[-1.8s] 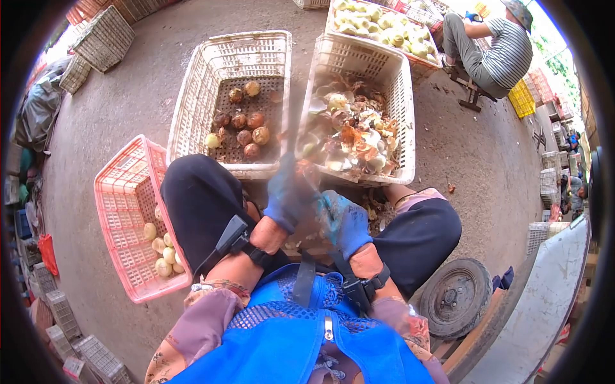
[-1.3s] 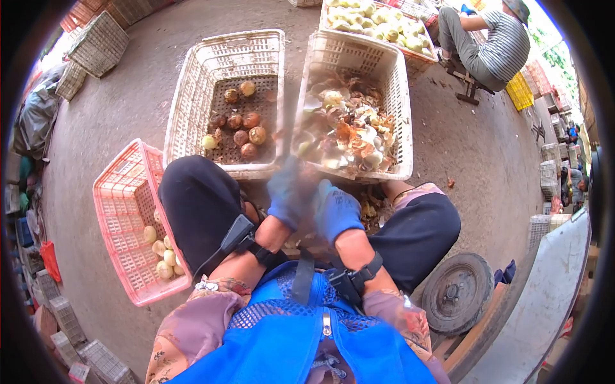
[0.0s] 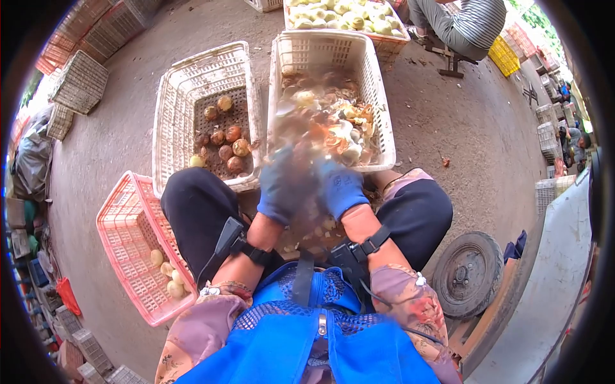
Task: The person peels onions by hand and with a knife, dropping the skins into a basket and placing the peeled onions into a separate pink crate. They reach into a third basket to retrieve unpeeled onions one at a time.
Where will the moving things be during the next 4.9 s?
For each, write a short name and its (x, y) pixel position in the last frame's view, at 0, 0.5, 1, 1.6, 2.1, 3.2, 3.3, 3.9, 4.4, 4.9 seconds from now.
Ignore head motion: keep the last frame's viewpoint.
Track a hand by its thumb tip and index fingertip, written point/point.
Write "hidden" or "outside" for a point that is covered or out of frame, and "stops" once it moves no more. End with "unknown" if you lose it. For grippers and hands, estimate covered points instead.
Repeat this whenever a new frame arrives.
onion: (303, 157) (303, 154) (301, 153) (295, 162) (301, 163) (307, 164) (308, 164) (317, 158) stops
small paring knife: hidden hidden hidden (308, 177) (313, 178) (319, 179) (320, 176) (328, 174) stops
left hand: (299, 157)/(299, 154) (307, 157)/(301, 147) (301, 155)/(303, 146) (295, 156)/(296, 148) (300, 156)/(300, 153) (313, 163)/(313, 154) (303, 155)/(311, 156) (320, 160)/(316, 147) (320, 158)/(314, 150) (316, 153)/(312, 148)
right hand: (320, 178)/(319, 169) (330, 164)/(331, 157) (335, 165)/(335, 157) (331, 191)/(331, 184) (333, 196)/(332, 187) (341, 191)/(342, 187) (341, 189)/(343, 183) (359, 167)/(359, 165) (346, 185)/(349, 180) (342, 185)/(342, 185)

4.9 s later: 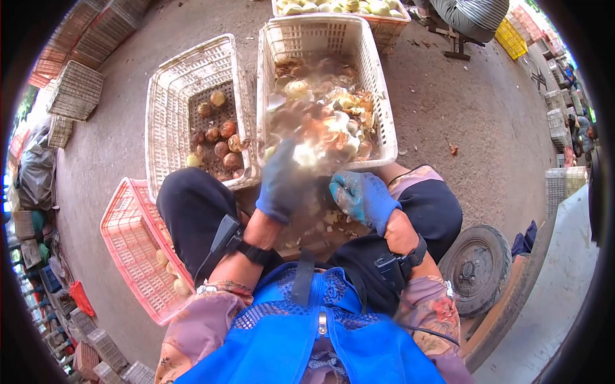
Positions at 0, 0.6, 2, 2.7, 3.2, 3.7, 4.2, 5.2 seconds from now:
onion: (305, 156) (306, 162) (298, 180) (274, 178) (281, 173) (267, 169) (274, 172) (271, 178)
small paring knife: (323, 176) (323, 176) (326, 164) (301, 178) (304, 170) (279, 192) (292, 189) (289, 188)
left hand: (306, 152)/(303, 146) (309, 161)/(303, 152) (301, 200)/(299, 159) (279, 194)/(269, 156) (281, 189)/(280, 162) (266, 165)/(273, 158) (272, 163)/(274, 160) (279, 176)/(278, 164)
right hand: (334, 188)/(334, 187) (343, 188)/(345, 184) (317, 183)/(308, 164) (313, 199)/(307, 191) (304, 190)/(299, 178) (291, 213)/(290, 204) (307, 204)/(311, 198) (307, 205)/(314, 202)

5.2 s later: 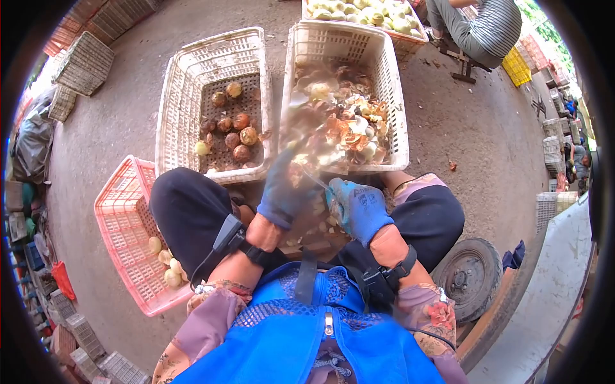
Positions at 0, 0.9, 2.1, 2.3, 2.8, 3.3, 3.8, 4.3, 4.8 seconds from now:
onion: (299, 167) (318, 169) (308, 166) (309, 170) (301, 161) (304, 157) (304, 160) (313, 161) (319, 161)
small paring knife: (315, 180) (380, 136) (322, 199) (326, 208) (314, 187) (311, 186) (315, 187) (327, 182) (335, 176)
left hand: (309, 166)/(306, 155) (317, 169)/(326, 161) (307, 162)/(306, 152) (311, 163)/(311, 154) (304, 159)/(300, 152) (311, 172)/(300, 148) (297, 174)/(298, 151) (311, 163)/(306, 157) (326, 172)/(317, 164)
right hand: (331, 197)/(338, 195) (362, 147)/(362, 141) (317, 195)/(318, 195) (316, 196)/(315, 201) (314, 206)/(321, 203) (321, 208)/(327, 204) (325, 210)/(331, 203) (334, 203)/(341, 196) (337, 193)/(340, 190)

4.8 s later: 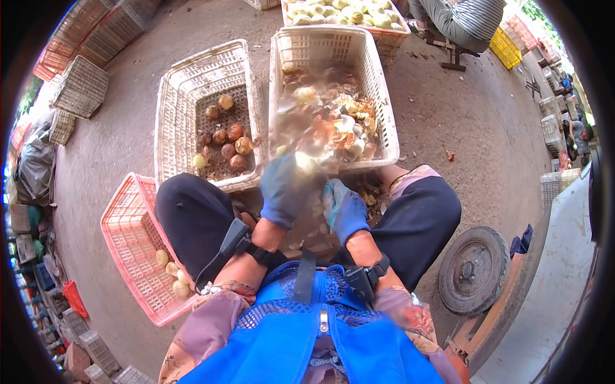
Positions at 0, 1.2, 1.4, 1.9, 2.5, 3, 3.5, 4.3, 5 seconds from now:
onion: (306, 162) (310, 183) (310, 180) (312, 187) (311, 182) (314, 184) (313, 176) (319, 171) (323, 157)
small paring knife: (323, 176) (361, 152) (347, 163) (338, 176) (350, 156) hidden hidden (354, 145) hidden
left hand: (313, 173)/(304, 166) (318, 199)/(299, 147) (320, 196)/(295, 143) (317, 202)/(313, 165) (312, 196)/(312, 165) (320, 199)/(314, 161) (320, 181)/(311, 151) (330, 192)/(326, 158) (324, 172)/(321, 145)
right hand: (326, 192)/(329, 189) (342, 172)/(339, 162) (337, 184)/(327, 176) (328, 193)/(321, 180) (347, 177)/(350, 150) (333, 185)/(325, 184) (336, 186)/(330, 173) (342, 166)/(342, 164) (340, 171)/(342, 150)

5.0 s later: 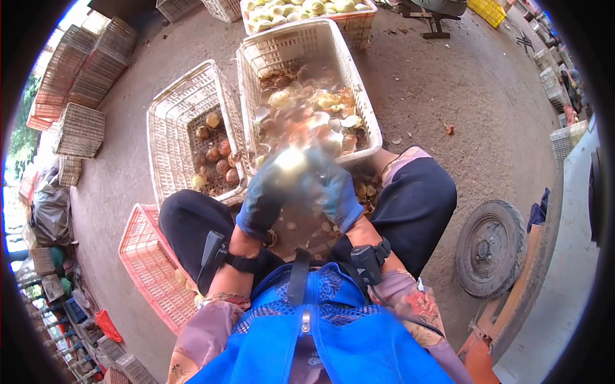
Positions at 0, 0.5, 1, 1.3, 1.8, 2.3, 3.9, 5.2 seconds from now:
onion: (290, 162) (286, 184) (285, 179) (290, 180) (292, 182) (297, 180) (275, 159) (286, 168)
small paring knife: hidden hidden hidden hidden hidden hidden (325, 140) (316, 163)
left hand: (293, 178)/(288, 151) (294, 194)/(289, 170) (292, 189)/(287, 168) (295, 191)/(290, 173) (301, 190)/(290, 163) (309, 196)/(286, 155) (276, 170)/(273, 147) (300, 177)/(292, 158)
right hand: (303, 176)/(303, 152) (304, 189)/(299, 187) (308, 187)/(305, 179) (311, 185)/(314, 182) (310, 179)/(312, 175) (311, 182)/(311, 181) (333, 145)/(332, 140) (297, 179)/(296, 165)

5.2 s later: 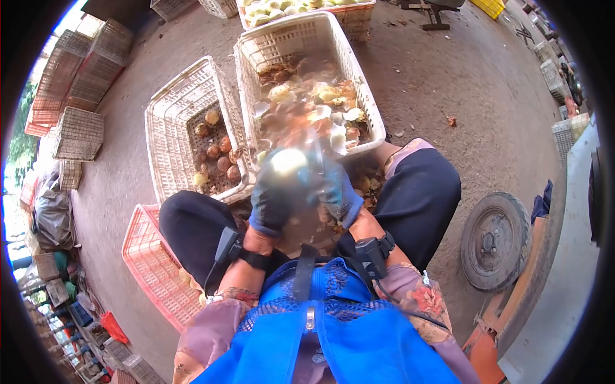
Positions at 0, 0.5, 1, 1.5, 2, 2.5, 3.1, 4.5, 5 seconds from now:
onion: (288, 163) (285, 176) (284, 171) (294, 175) (289, 181) (297, 170) (281, 171) (280, 179) (289, 179)
small paring knife: (319, 157) hidden hidden hidden hidden (334, 138) (297, 175) hidden (314, 165)
left hand: (303, 173)/(294, 153) (289, 172)/(287, 162) (286, 170)/(283, 157) (284, 172)/(288, 161) (291, 176)/(291, 167) (297, 176)/(304, 161) (297, 177)/(293, 162) (290, 193)/(282, 167) (293, 196)/(292, 161)
right hand: (300, 174)/(299, 160) (302, 177)/(295, 174) (303, 182)/(308, 178) (321, 166)/(324, 160) (305, 181)/(310, 178) (317, 163)/(316, 158) (313, 183)/(308, 169) (308, 176)/(307, 170) (300, 189)/(293, 165)

